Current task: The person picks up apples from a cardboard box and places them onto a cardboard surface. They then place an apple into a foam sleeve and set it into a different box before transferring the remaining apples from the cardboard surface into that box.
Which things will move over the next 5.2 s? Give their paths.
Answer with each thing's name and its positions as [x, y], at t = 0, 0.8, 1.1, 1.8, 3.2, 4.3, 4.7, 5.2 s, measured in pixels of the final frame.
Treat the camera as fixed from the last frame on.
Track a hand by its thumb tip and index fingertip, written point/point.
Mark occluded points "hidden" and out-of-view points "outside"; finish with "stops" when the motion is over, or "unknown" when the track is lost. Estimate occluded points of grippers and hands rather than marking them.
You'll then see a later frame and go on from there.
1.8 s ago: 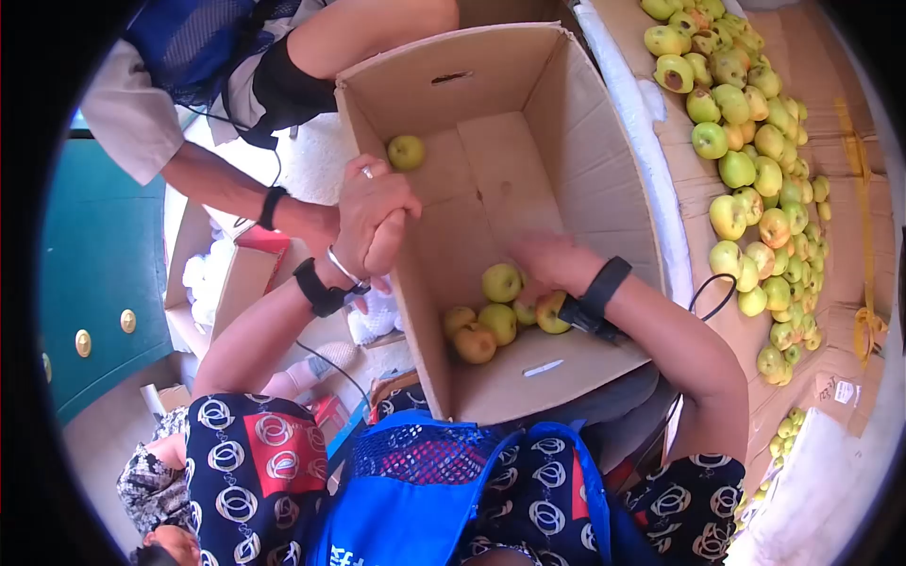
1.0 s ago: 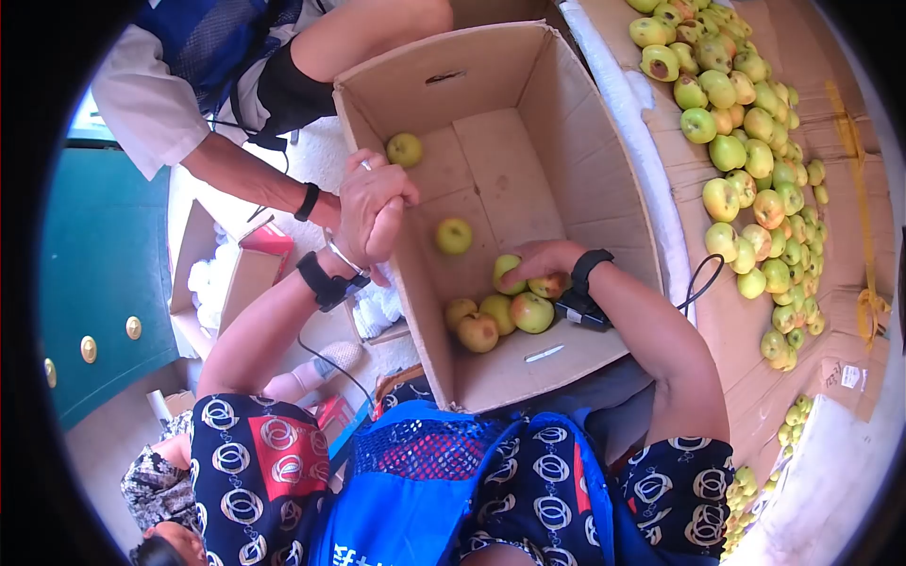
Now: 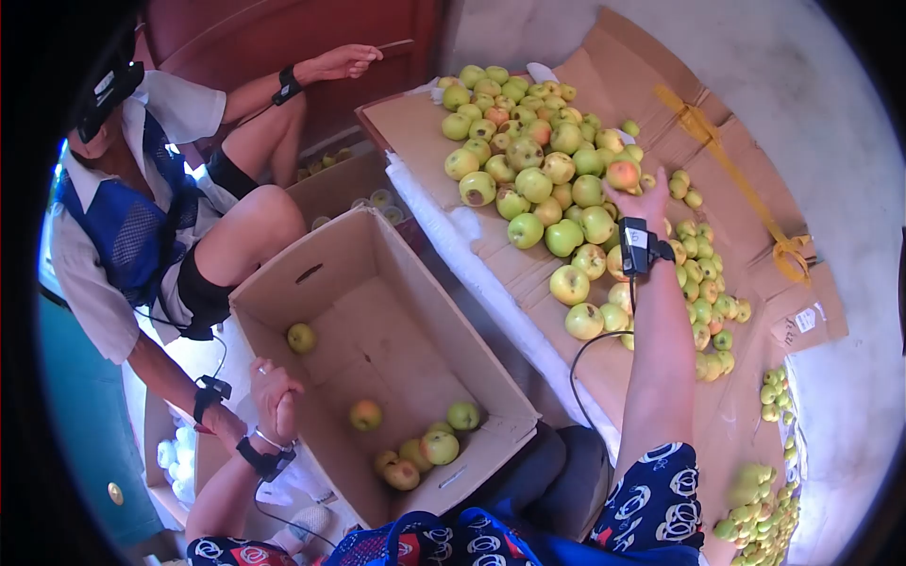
large cardboard box with red printed sides: [379, 365] [356, 389] [354, 389] [358, 386] [375, 370] [387, 376] [368, 391] [353, 393]
green apple with red blush: [440, 446] [435, 446] [441, 429] [436, 433] [441, 449] [574, 311] [621, 253] hidden
right hand: [658, 164]/[638, 165] [437, 466]/[436, 431] [449, 436]/[467, 420] [431, 433]/[453, 426] [444, 461]/[453, 433] [679, 273]/[675, 267] [609, 261]/[623, 230] [393, 487]/[391, 465]

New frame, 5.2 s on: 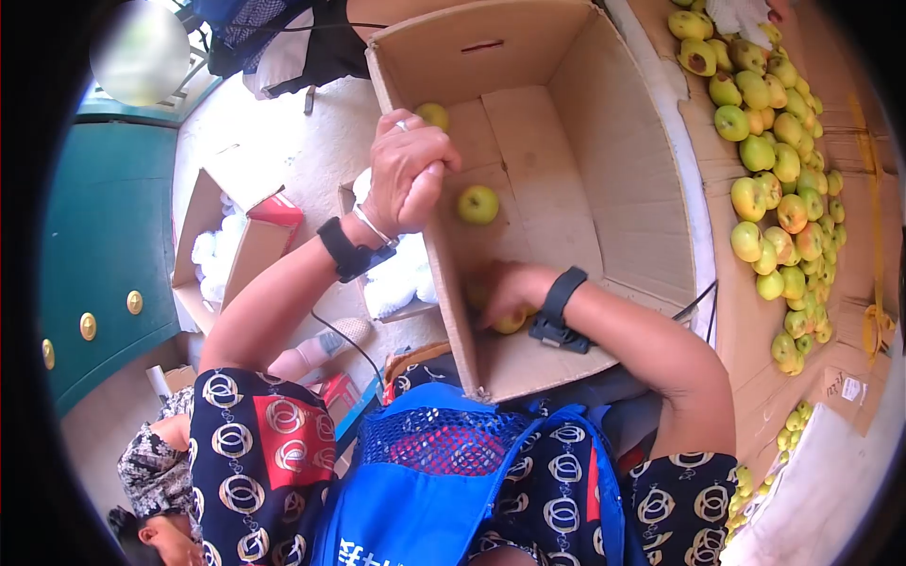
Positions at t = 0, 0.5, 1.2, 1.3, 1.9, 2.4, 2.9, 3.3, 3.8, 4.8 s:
large cardboard box with red printed sides: [531, 195] [548, 186] [552, 181] [552, 178] [530, 188] [530, 192] [540, 182] [545, 179] [526, 188] [526, 188]
yellow-green apple with red patch: [477, 205] [477, 205] [477, 205] [477, 205] [477, 205] [505, 193] [604, 194] [703, 204] [817, 229] [802, 343]
small green apple: [572, 286] [572, 286] [572, 286] [572, 286] [572, 286] [572, 286] [564, 280] [558, 275] [841, 212] [798, 362]
left hand: [437, 177]/[439, 171] [446, 176]/[441, 172] [448, 175]/[439, 175] [450, 173]/[445, 172] [435, 183]/[434, 176] [432, 182]/[434, 174] [442, 177]/[436, 173] [453, 174]/[442, 176] [539, 157]/[527, 147] [443, 122]/[437, 104]
right hand: [488, 328]/[488, 300] [469, 296]/[467, 287] [860, 198]/[849, 179] [858, 203]/[846, 186] [556, 164]/[538, 126] [511, 209]/[510, 198] [563, 297]/[572, 280] [550, 280]/[556, 267] [859, 229]/[820, 194] [799, 365]/[807, 359]

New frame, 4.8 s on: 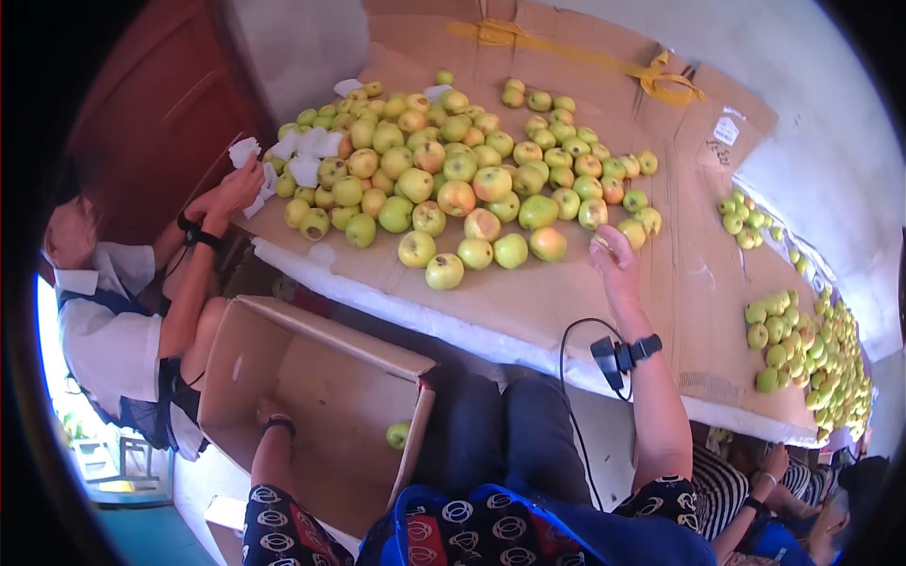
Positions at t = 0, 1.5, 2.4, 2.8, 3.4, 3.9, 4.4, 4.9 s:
large cardboard box with red printed sides: [319, 410] [319, 410] [319, 410] [322, 409] [312, 388] [531, 470] [550, 378] [468, 336]
green apple: [401, 436] [407, 421] [560, 256] [533, 291] hidden hidden hidden hidden
left hand: [284, 405]/[275, 397] [410, 433]/[401, 404] [255, 469]/[200, 456] [296, 489]/[309, 483] [319, 557]/[309, 534] outside [309, 507]/[395, 446] [283, 559]/[335, 531]
right hand: [594, 248]/[602, 229] [582, 288]/[586, 272] [557, 267]/[565, 241] [415, 393]/[430, 365] [519, 474]/[515, 425] [776, 533]/[804, 473] [749, 481]/[737, 446] [629, 435]/[601, 423]

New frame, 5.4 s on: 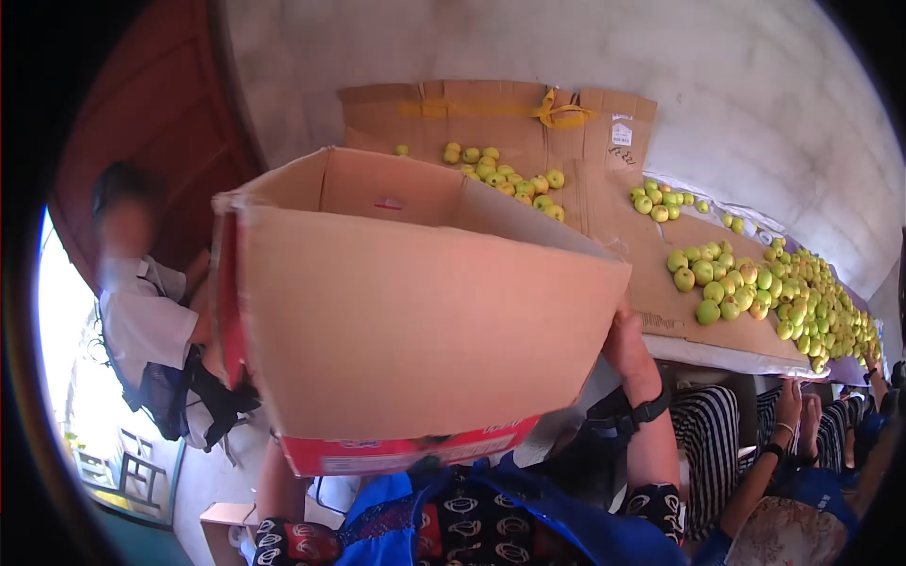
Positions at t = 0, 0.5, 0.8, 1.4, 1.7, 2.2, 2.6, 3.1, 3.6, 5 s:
large cardboard box with red printed sides: [418, 304] [348, 258] [407, 249] [483, 335] [490, 361] [501, 387] [507, 398] [505, 397] [511, 388] [514, 391]
left hand: [287, 324]/[324, 317] [225, 332]/[246, 306] [277, 302]/[288, 277] [383, 334]/[407, 324] [396, 383]/[416, 373] [416, 387]/[435, 389] [461, 421]/[459, 416] [473, 442]/[474, 435] [464, 421]/[469, 417] [550, 393]/[572, 382]
right hand: [622, 290]/[584, 265] [542, 61]/[523, 85] [574, 87]/[532, 107] [592, 250]/[577, 241] [587, 297]/[568, 296] [585, 316]/[575, 313] [533, 362]/[544, 338] [523, 393]/[534, 375] [506, 411]/[504, 394] [566, 390]/[578, 388]

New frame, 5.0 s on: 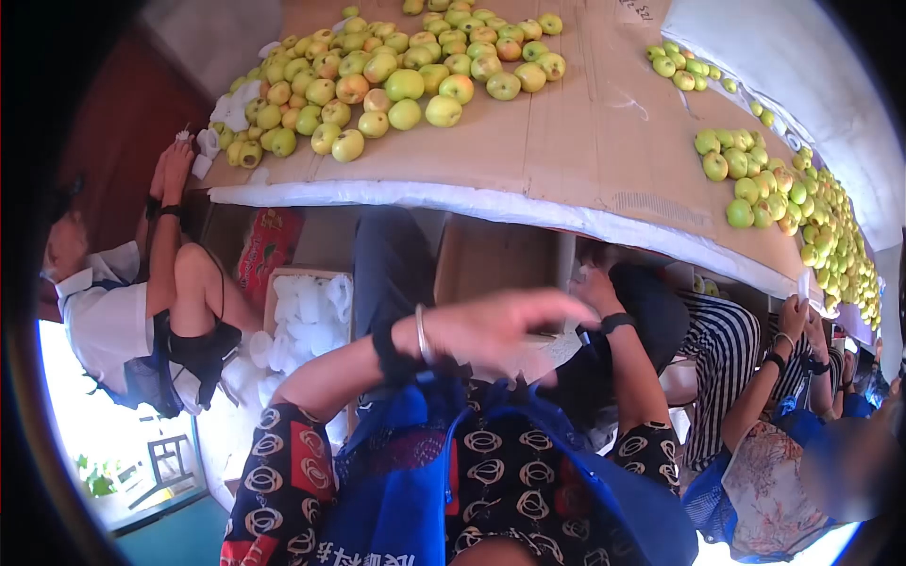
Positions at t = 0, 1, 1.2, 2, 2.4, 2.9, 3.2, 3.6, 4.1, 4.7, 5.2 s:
large cardboard box with red printed sides: [507, 283] [526, 281] [529, 281] [499, 283] stops

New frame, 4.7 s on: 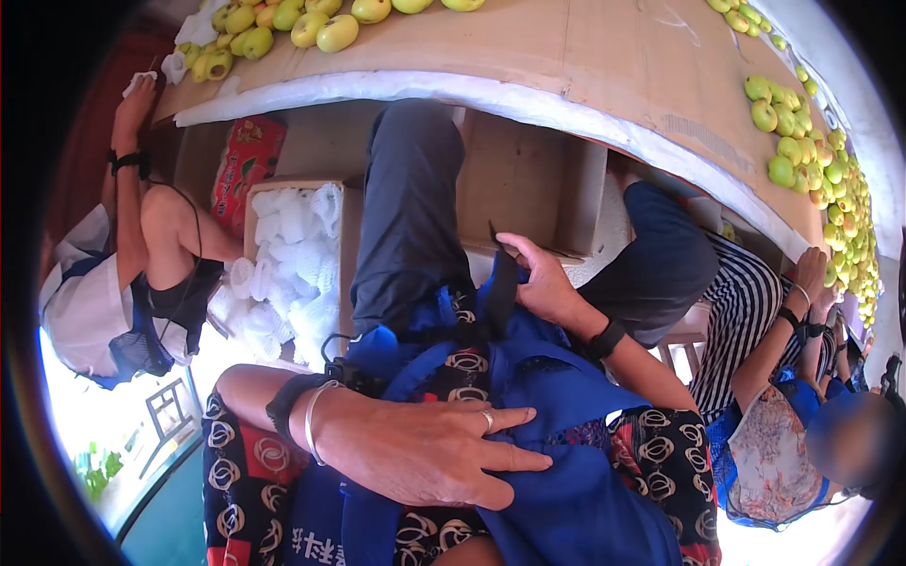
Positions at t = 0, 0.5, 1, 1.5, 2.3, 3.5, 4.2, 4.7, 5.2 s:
cardboard box of white foam sleeves: [293, 266] [293, 266] [293, 266] [293, 266] [293, 266] [293, 266] [291, 244] [298, 196] [308, 234]
left hand: [466, 496]/[486, 484] [463, 487]/[492, 480] [445, 471]/[445, 468] [434, 251]/[458, 233] [446, 212]/[435, 196] [298, 366]/[293, 384] [321, 332]/[330, 332] [329, 282]/[335, 288] [329, 322]/[336, 327]
right hand: [494, 286]/[499, 241] [528, 270]/[537, 227] [523, 272]/[527, 242] [537, 245]/[541, 221] [498, 276]/[494, 262] [589, 211]/[614, 204] [592, 215]/[613, 190] [579, 211]/[598, 194] [601, 211]/[609, 194]

